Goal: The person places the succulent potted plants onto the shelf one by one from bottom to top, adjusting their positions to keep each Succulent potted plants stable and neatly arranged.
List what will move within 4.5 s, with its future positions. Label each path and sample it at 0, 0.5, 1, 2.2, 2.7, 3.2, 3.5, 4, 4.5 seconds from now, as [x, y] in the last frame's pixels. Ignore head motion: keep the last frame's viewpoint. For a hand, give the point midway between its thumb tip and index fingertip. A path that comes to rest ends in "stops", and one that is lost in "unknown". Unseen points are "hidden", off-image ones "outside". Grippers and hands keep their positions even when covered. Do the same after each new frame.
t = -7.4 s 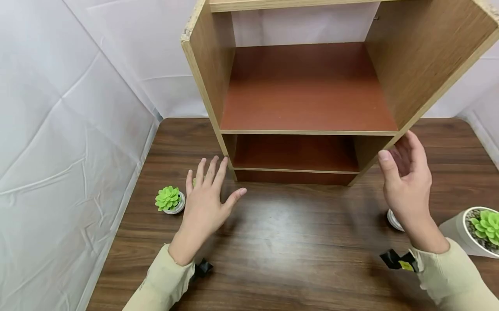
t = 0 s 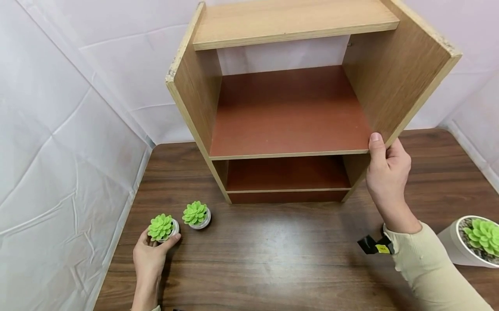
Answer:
small green succulent in white pot: [163, 228] [161, 228] [156, 227] [162, 218] [163, 217] [169, 214] [173, 213] [180, 211] [192, 208]
left hand: [172, 225] [171, 225] [168, 223] [175, 217] [177, 216] [182, 212] [186, 212] [191, 210] [202, 208]

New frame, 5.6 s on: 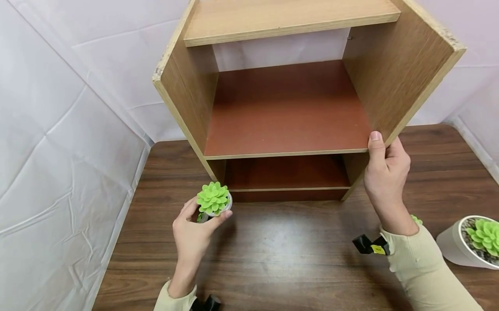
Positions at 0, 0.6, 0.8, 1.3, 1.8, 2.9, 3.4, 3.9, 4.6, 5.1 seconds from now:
small green succulent in white pot: [214, 200] [225, 200] [225, 198] [225, 197] [229, 195] [237, 193] [240, 189] [244, 187] stops
left hand: [224, 200] [233, 200] [233, 199] [233, 197] [238, 195] [245, 195] [248, 191] [251, 189] stops

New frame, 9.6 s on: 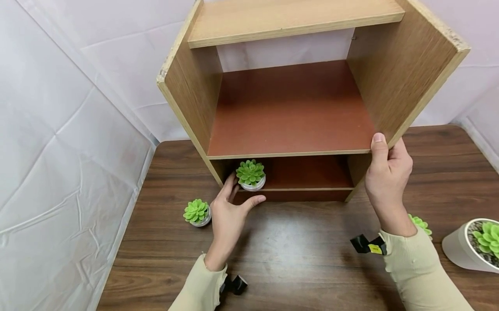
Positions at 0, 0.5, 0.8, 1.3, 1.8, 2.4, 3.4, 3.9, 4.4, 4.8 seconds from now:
left hand: [251, 182] [247, 186] [246, 187] [244, 189] [236, 193] [225, 193] [214, 192] [208, 192] [201, 193] [200, 195]

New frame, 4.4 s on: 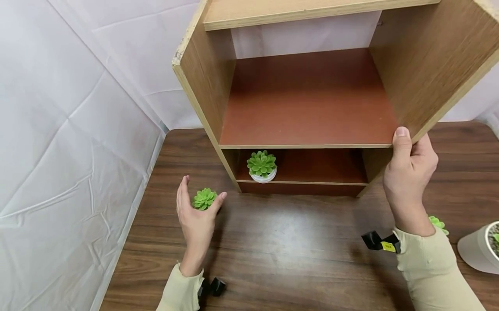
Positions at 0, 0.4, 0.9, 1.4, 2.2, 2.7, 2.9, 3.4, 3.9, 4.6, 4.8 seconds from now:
left hand: [210, 183] [210, 184] [211, 188] [212, 191] [213, 196] stops

